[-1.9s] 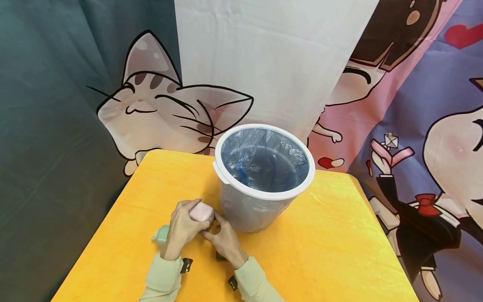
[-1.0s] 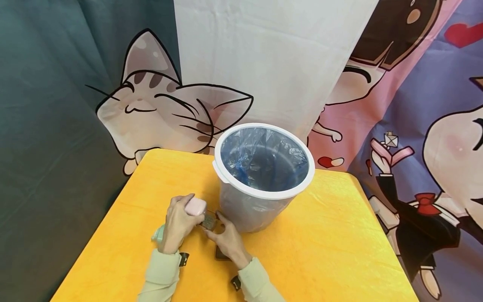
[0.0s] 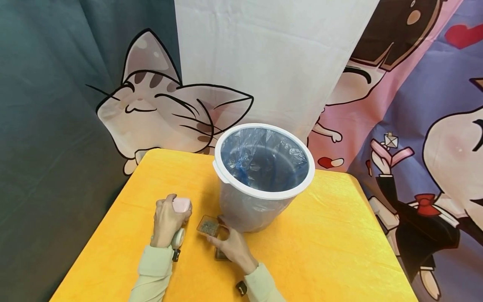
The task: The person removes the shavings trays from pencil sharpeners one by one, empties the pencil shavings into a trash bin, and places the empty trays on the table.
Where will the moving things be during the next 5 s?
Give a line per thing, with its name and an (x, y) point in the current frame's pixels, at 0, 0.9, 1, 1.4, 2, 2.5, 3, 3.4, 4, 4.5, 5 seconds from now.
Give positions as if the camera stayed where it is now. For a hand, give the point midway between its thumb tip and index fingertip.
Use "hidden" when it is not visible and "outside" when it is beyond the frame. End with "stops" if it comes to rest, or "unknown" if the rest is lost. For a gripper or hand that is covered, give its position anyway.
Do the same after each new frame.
clear plastic shavings tray: (208, 226) (210, 233) (211, 233) (214, 234) (221, 236) (228, 238) (234, 239) (240, 240) (245, 242) (249, 244) (255, 244)
left hand: (180, 203) (179, 208) (179, 209) (180, 208) (181, 211) (181, 206) (184, 185) (188, 173) (202, 167) (220, 165) (224, 165)
right hand: (212, 228) (214, 235) (215, 235) (217, 235) (225, 238) (231, 239) (237, 242) (242, 242) (248, 245) (253, 246) (259, 246)

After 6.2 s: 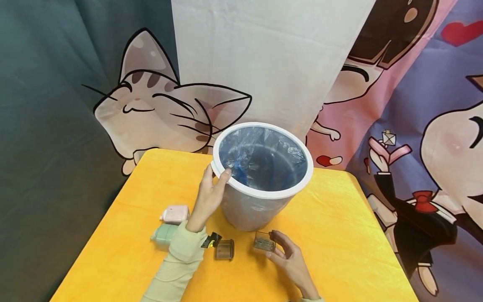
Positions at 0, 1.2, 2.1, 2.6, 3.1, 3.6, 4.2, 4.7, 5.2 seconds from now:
clear plastic shavings tray: (264, 242) (278, 242) (291, 238) (297, 238) (300, 236) (304, 234) (307, 229) (311, 227) (313, 224)
right hand: (269, 243) (285, 244) (298, 240) (304, 239) (308, 237) (312, 235) (317, 230) (320, 228) (323, 225)

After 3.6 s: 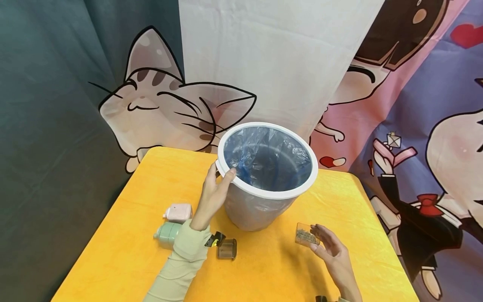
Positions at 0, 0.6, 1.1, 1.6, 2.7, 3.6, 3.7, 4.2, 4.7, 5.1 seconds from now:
clear plastic shavings tray: (307, 235) (311, 230) (315, 228) (317, 225) (322, 214) (327, 208) (327, 208) (327, 205) (327, 200) (327, 197)
right hand: (316, 236) (321, 231) (324, 229) (327, 226) (332, 216) (338, 211) (338, 210) (339, 207) (339, 203) (340, 199)

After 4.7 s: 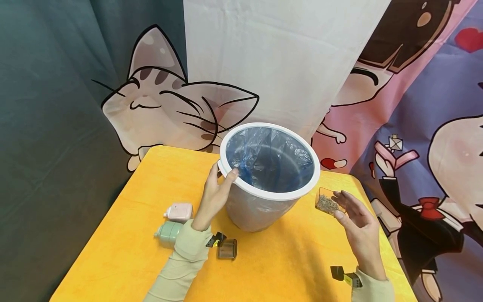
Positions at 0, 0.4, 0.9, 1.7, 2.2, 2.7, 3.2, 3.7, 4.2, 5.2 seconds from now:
clear plastic shavings tray: (329, 202) (329, 198) (329, 193) (317, 182) (313, 176) (303, 166) (299, 159) (294, 156) stops
right hand: (341, 205) (343, 201) (343, 194) (329, 182) (324, 175) (314, 166) (309, 159) (300, 156) (294, 156) (292, 158)

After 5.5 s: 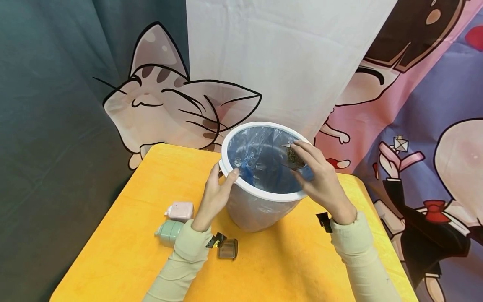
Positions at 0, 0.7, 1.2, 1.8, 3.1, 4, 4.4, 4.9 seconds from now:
right hand: (293, 160) (288, 165) (286, 165) (287, 165) (287, 172) (290, 166) stops

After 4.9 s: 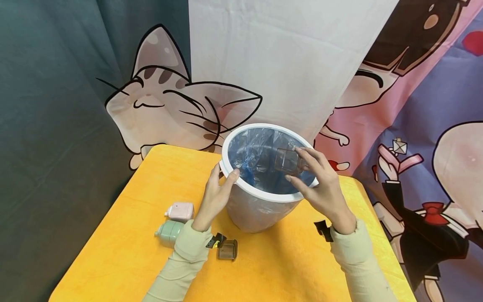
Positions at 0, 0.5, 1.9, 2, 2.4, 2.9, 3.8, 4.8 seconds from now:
clear plastic shavings tray: (288, 160) (288, 160) (294, 160) (295, 160) (309, 163) (323, 167) (340, 176) (336, 189)
right hand: (293, 166) (297, 163) (307, 160) (309, 160) (321, 162) (336, 165) (355, 177) (349, 191)

